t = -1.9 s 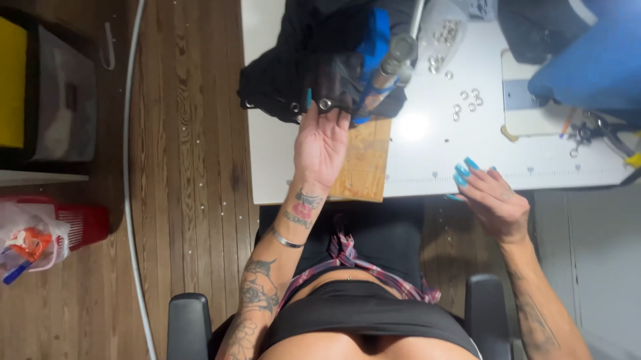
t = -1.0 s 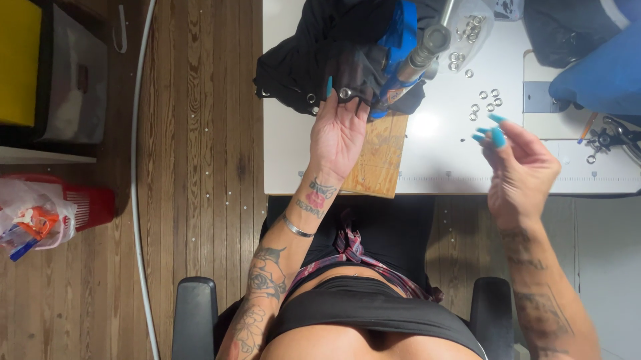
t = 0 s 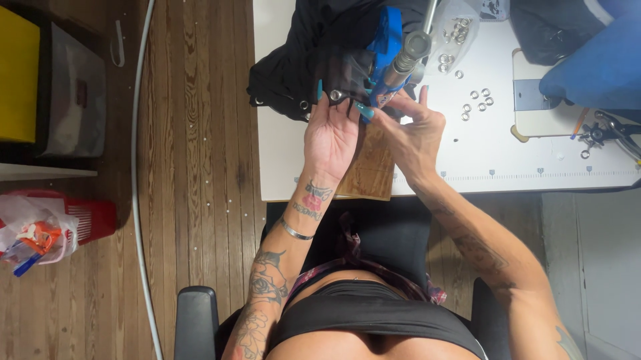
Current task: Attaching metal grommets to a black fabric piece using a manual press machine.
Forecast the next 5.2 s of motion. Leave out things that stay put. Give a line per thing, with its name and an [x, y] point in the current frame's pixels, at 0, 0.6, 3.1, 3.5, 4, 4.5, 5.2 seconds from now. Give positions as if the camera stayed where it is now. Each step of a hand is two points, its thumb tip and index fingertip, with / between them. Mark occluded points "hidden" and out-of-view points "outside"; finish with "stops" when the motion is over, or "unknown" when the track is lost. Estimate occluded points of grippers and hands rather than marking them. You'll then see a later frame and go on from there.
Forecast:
metal press lever handle: [431, 15] [431, 15] outside [433, 10] stops
right hand: [364, 107]/[375, 95] [359, 110]/[370, 95] outside [390, 111]/[398, 83] [360, 110]/[369, 91] [384, 117]/[395, 87] [437, 182]/[437, 151]

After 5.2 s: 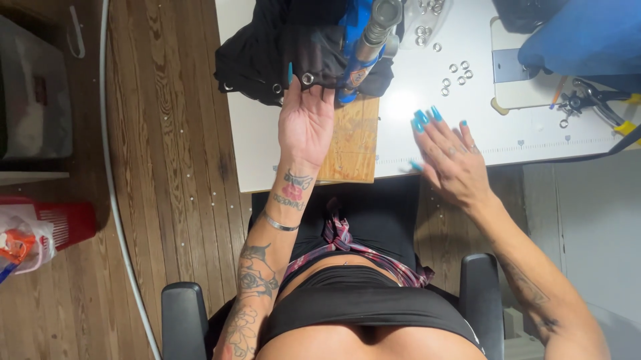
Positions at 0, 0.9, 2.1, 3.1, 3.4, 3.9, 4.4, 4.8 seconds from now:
black fabric piece with grommets: [295, 46] [292, 44] [285, 36] [288, 35] [288, 35] [286, 34] [281, 34] [279, 33]
right hand: [416, 163]/[414, 131] [413, 179]/[410, 177] [356, 114]/[361, 78] [396, 112]/[401, 102] [389, 120]/[394, 107] [344, 91]/[359, 68] [325, 85]/[340, 66] [323, 87]/[337, 70]

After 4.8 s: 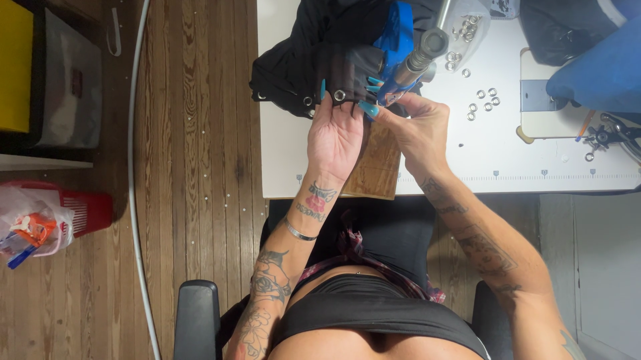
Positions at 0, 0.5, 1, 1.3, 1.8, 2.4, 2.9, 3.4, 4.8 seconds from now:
black fabric piece with grommets: [327, 55] [343, 31] [368, 33] [352, 34] [411, 10] [359, 30] [372, 39] [330, 56] [376, 28]
metal press lever handle: [444, 13] [444, 13] outside [474, 67] [432, 149] [480, 31] [446, 19] stops
left hand: [326, 93]/[329, 77] [152, 85]/[142, 81] unknown
right hand: [361, 107]/[375, 92] [370, 103]/[380, 96] [383, 107]/[386, 93] [399, 113]/[398, 112] [429, 90]/[426, 106] [404, 124]/[418, 104] [426, 145]/[447, 111] [370, 111]/[374, 102] [459, 87]/[458, 83]

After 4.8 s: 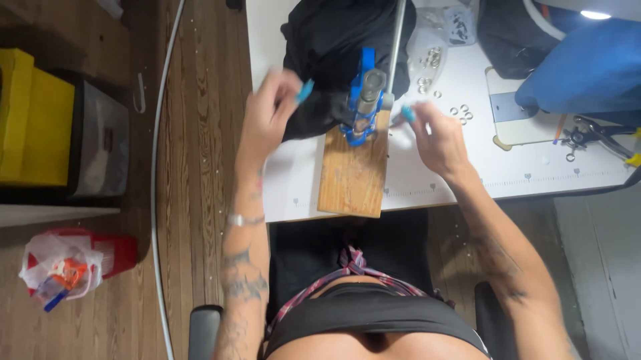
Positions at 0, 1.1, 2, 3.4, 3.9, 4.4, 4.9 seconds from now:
black fabric piece with grommets: [330, 68] [318, 88] [320, 91] [303, 122] stops
clear plastic bag of grommets: [430, 58] [430, 58] [424, 56] [442, 74] [446, 286] [461, 252] [448, 184]
left hand: [298, 93]/[298, 93] [311, 160]/[311, 155] [310, 154]/[306, 152] [396, 186]/[413, 179] [412, 225]/[449, 225] [439, 207]/[468, 199] [414, 156]/[443, 142]
right hand: [418, 104]/[418, 102] [453, 91]/[448, 75] [435, 72]/[423, 56] [493, 47]/[498, 54] [486, 271]/[494, 268] [507, 321]/[505, 295] [475, 221]/[462, 208]

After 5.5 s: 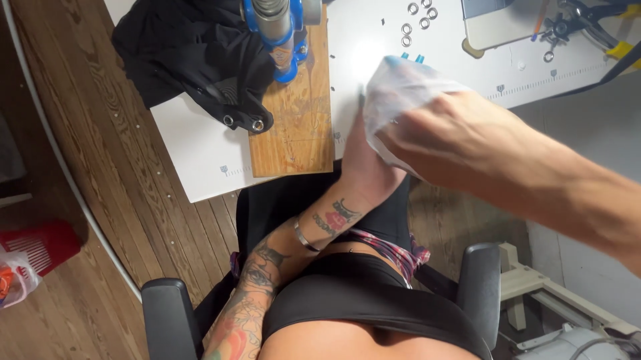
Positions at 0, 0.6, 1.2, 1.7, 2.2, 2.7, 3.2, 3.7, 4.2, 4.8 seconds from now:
clear plastic bag of grommets: [403, 100] [401, 96] [400, 89] [395, 93] [385, 98] [383, 97] [389, 92] [391, 90] [394, 94] [389, 92]
left hand: [358, 96]/[396, 82] [388, 120]/[384, 78] [388, 117]/[395, 94] [372, 115]/[389, 94] [355, 110]/[379, 82] [378, 97]/[382, 79] [370, 101]/[381, 78] [362, 88]/[377, 75] [372, 96]/[374, 79] [350, 94]/[387, 57]
right hand: [415, 120]/[394, 117] [409, 144]/[431, 114] [417, 150]/[388, 129] [411, 169]/[378, 139] [412, 133]/[420, 108] [418, 149]/[409, 135] [401, 147]/[426, 108] [408, 142]/[424, 105] [415, 159]/[433, 130] [412, 169]/[417, 120]

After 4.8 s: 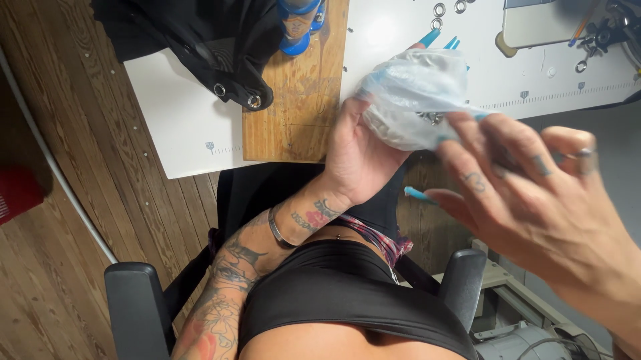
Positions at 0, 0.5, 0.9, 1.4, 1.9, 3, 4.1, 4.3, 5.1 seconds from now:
clear plastic bag of grommets: [417, 100] [420, 110] [419, 112] [420, 115] [423, 114] [428, 114] [356, 130] [367, 125] [375, 124]
small silver grommet ring: hidden hidden hidden hidden hidden hidden hidden [476, 20] [478, 4]
left hand: [371, 94]/[418, 53] [366, 94]/[418, 54] [375, 98]/[417, 59] [379, 100]/[422, 62] [380, 105]/[420, 65] [382, 106]/[425, 68] [304, 123]/[342, 76] [317, 115]/[356, 72] [325, 114]/[366, 70]
right hand: [428, 193]/[446, 140] [448, 181]/[429, 165] [411, 159]/[440, 129] [443, 136]/[465, 140] [437, 132]/[462, 133] [450, 129]/[452, 127] [453, 8]/outside [501, 13]/outside [502, 20]/outside

